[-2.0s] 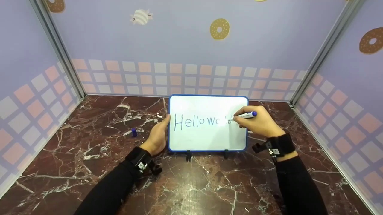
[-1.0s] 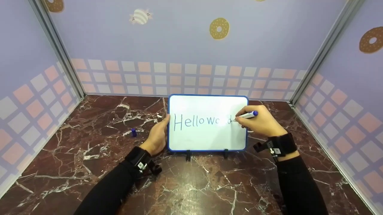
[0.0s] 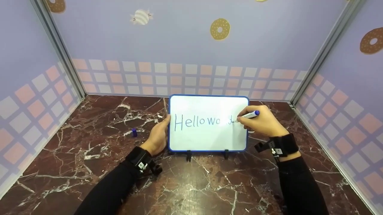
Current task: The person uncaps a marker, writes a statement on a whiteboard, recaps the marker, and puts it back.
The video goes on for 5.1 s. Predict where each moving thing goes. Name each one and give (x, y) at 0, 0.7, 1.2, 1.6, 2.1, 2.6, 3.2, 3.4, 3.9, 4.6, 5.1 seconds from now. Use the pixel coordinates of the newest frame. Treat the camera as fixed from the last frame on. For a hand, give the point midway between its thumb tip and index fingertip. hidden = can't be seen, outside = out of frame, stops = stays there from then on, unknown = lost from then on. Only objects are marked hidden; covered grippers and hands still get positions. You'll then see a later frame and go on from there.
right hand: (236, 117) (240, 112) (241, 111) (241, 111) (240, 112) (240, 114) (240, 116) (239, 116) (239, 117) stops

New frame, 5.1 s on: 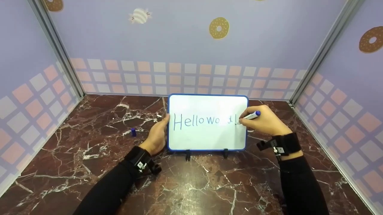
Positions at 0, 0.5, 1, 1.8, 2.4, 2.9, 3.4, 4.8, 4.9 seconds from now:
white marker with blue end: (250, 117) (249, 117) (250, 117) (249, 117) (240, 117) (233, 120) (225, 123) (216, 124) (216, 124)
blue marker cap: (133, 132) (133, 132) (133, 132) (133, 132) (133, 132) (133, 132) (133, 132) (141, 121) (144, 117)
right hand: (238, 118) (237, 118) (237, 118) (236, 118) (227, 117) (221, 120) (213, 123) stops

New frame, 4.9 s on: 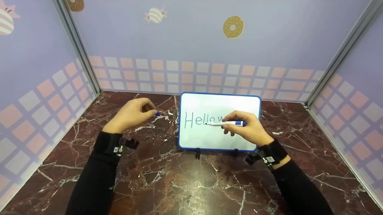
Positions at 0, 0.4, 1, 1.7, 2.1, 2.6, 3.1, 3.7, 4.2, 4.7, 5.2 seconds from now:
blue marker cap: (157, 114) (173, 112) (183, 116) (193, 120) (196, 123) (199, 125) (200, 123) (200, 122) (205, 126) (209, 128) (208, 126)
left hand: (154, 110) (168, 110) (178, 115) (188, 120) (190, 122) (193, 125) (195, 123) (197, 122) (202, 125) (206, 126) (205, 125)

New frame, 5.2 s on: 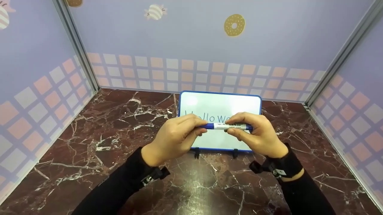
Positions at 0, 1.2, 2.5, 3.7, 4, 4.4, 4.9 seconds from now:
white marker with blue end: (232, 127) (238, 110) (272, 99) (276, 114) (274, 116) (273, 120) (274, 123)
blue marker cap: (208, 126) (219, 106) (255, 91) (264, 110) (263, 113) (262, 117) (263, 121)
left hand: (205, 125) (186, 109) (161, 98) (155, 110) (154, 111) (153, 114) (152, 116)
right hand: (224, 126) (236, 109) (268, 96) (273, 112) (272, 115) (271, 118) (272, 123)

